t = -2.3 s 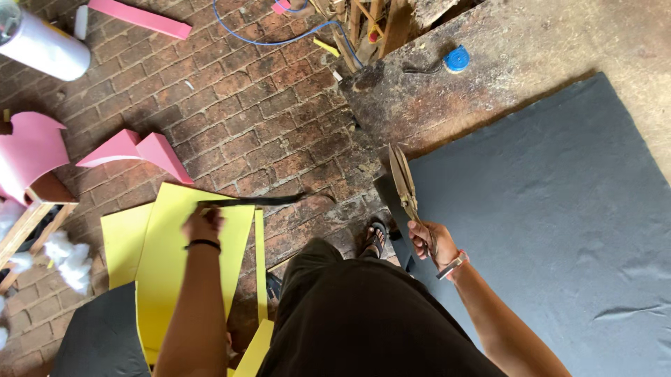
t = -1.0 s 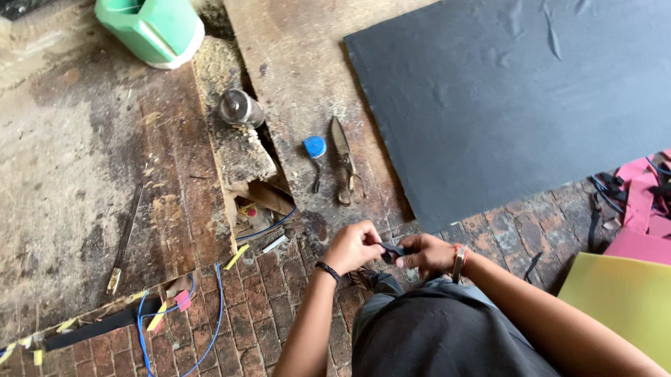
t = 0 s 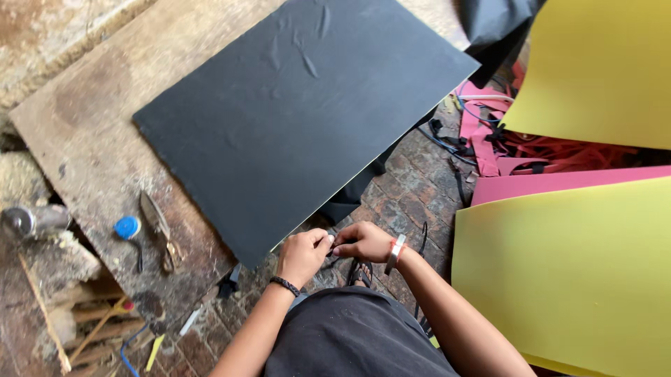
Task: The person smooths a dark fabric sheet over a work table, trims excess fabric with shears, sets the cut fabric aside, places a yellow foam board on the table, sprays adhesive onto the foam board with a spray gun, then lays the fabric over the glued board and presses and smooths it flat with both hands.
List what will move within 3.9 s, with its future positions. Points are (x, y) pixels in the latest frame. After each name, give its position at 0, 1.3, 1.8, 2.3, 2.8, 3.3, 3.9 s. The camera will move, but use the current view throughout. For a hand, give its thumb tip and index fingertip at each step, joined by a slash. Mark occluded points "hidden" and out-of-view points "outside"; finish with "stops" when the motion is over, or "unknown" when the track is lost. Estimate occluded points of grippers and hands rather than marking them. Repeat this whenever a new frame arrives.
foam sheet covered in black fabric: (304, 115) (330, 158) outside outside outside outside outside
left hand: (331, 235)/(327, 239) (206, 154)/(214, 151) (386, 351)/(398, 336) outside outside outside (493, 347)/(497, 335)
right hand: (336, 252)/(339, 254) (384, 226)/(396, 216) outside outside outside outside outside

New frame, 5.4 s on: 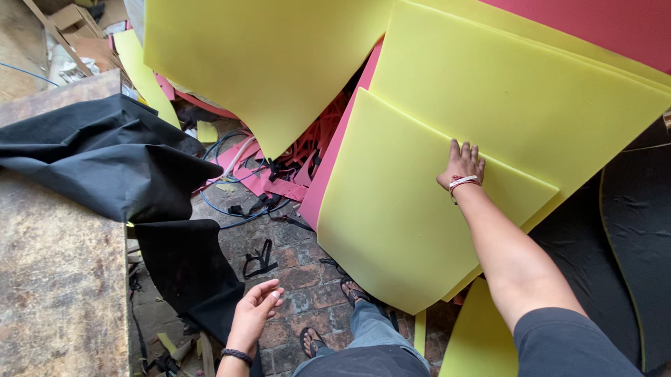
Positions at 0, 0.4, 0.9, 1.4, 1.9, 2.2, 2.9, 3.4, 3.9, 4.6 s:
yellow foam sheet: (419, 204) (417, 200) (349, 230) (124, 178) outside (32, 376) (106, 352) (126, 359) (113, 335) (113, 335)
left hand: (277, 294)/(278, 284) (281, 291)/(282, 282) (299, 284)/(296, 269) (276, 293)/(240, 286) outside outside outside outside outside outside
right hand: (442, 176)/(458, 137) (447, 171)/(459, 141) (338, 205)/(334, 203) (2, 261)/outside outside outside (105, 292)/(117, 273) (142, 282)/(139, 281) (117, 331)/(123, 330) outside

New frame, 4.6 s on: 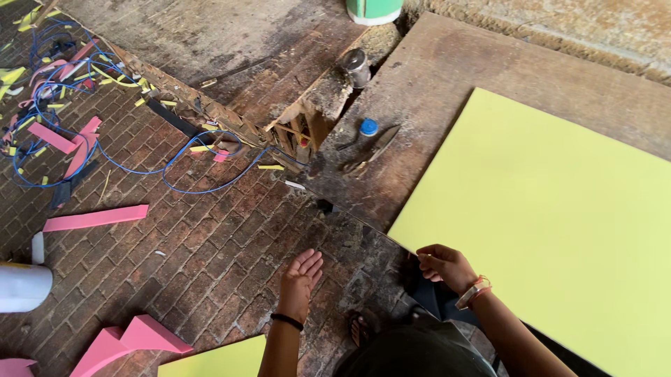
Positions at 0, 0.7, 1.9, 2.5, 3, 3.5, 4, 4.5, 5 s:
metal spray gun: (355, 69) (355, 69) (364, 131) (638, 212) (587, 220) (530, 145) (580, 126) outside outside
blue air hose: (204, 191) (204, 191) (215, 193) (300, 266) (350, 268) (351, 239) (397, 235) (461, 269) (564, 319)
left hand: (311, 279)/(313, 251) (280, 176)/(286, 170) (342, 191)/(332, 201) (390, 340)/(397, 332) (403, 285)/(402, 284) (368, 242)/(368, 245) (393, 248)/(391, 250) (447, 273)/(433, 280) (553, 322)/(528, 324)
right hand: (424, 258)/(419, 254) (358, 118)/(378, 103) (354, 141)/(377, 112) (570, 232)/(605, 214) (550, 255)/(560, 242) (503, 164)/(515, 154) (542, 137)/(561, 126) outside outside

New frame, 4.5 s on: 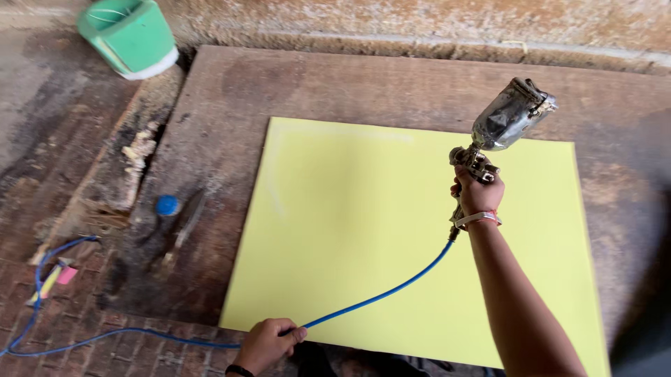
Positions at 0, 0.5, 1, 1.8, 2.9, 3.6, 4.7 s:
metal spray gun: (491, 141) (615, 167) (668, 222) outside (399, 233) (493, 234) (576, 333)
blue air hose: (309, 325) (431, 331) (469, 362) outside outside outside outside
left hand: (305, 329)/(297, 341) (405, 332)/(390, 342) (428, 354)/(413, 360) outside outside outside outside
right hand: (460, 165)/(465, 162) (589, 189)/(591, 191) (636, 245)/(644, 240) outside (364, 309)/(374, 280) (448, 304)/(464, 274) outside/(552, 364)

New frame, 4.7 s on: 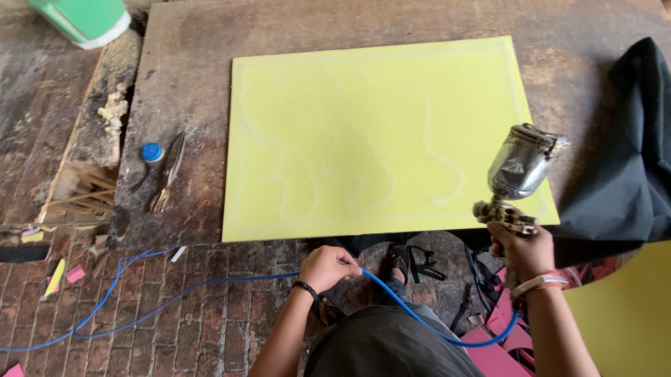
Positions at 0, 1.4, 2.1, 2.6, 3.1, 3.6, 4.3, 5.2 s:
metal spray gun: (516, 188) (638, 116) (609, 165) (461, 56) (355, 132) (439, 176) (533, 178) (576, 108)
blue air hose: (364, 272) (395, 242) (392, 255) (327, 247) (307, 290) (303, 298) (332, 287) (326, 251)
left hand: (360, 270)/(355, 270) (380, 245)/(373, 245) (386, 253)/(380, 249) (322, 249)/(313, 247) (303, 292)/(292, 285) (304, 296)/(294, 284) (328, 285)/(322, 272) (314, 262)/(310, 257)
right hand: (490, 223)/(496, 211) (579, 151)/(598, 131) (563, 197)/(573, 181) (434, 106)/(437, 84) (361, 174)/(355, 155) (413, 217)/(419, 195) (489, 215)/(500, 198) (525, 140)/(535, 130)

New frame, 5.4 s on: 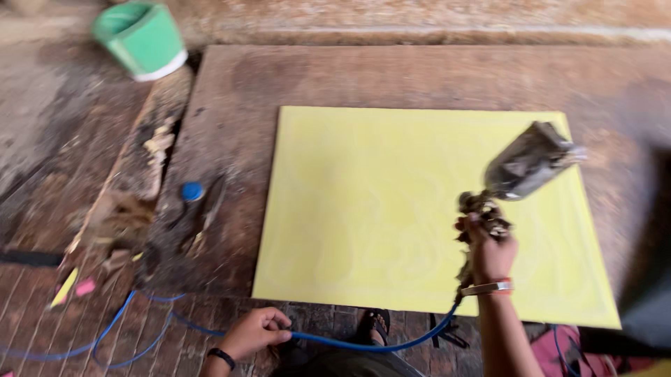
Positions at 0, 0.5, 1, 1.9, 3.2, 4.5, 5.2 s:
metal spray gun: (508, 186) (208, 185) (187, 146) hidden hidden hidden hidden
blue air hose: (299, 336) outside (44, 257) hidden hidden hidden outside
large black fabric sheet: (648, 272) (648, 272) (648, 272) (648, 272) (648, 272) outside outside
left hand: (287, 335)/(287, 326) (212, 266)/(208, 239) (190, 195)/(194, 187) (282, 257)/(287, 252) (615, 335)/(620, 316) outside outside
right hand: (472, 216)/(473, 208) (184, 222)/(206, 198) (217, 245)/(230, 235) outside/(392, 363) outside outside outside

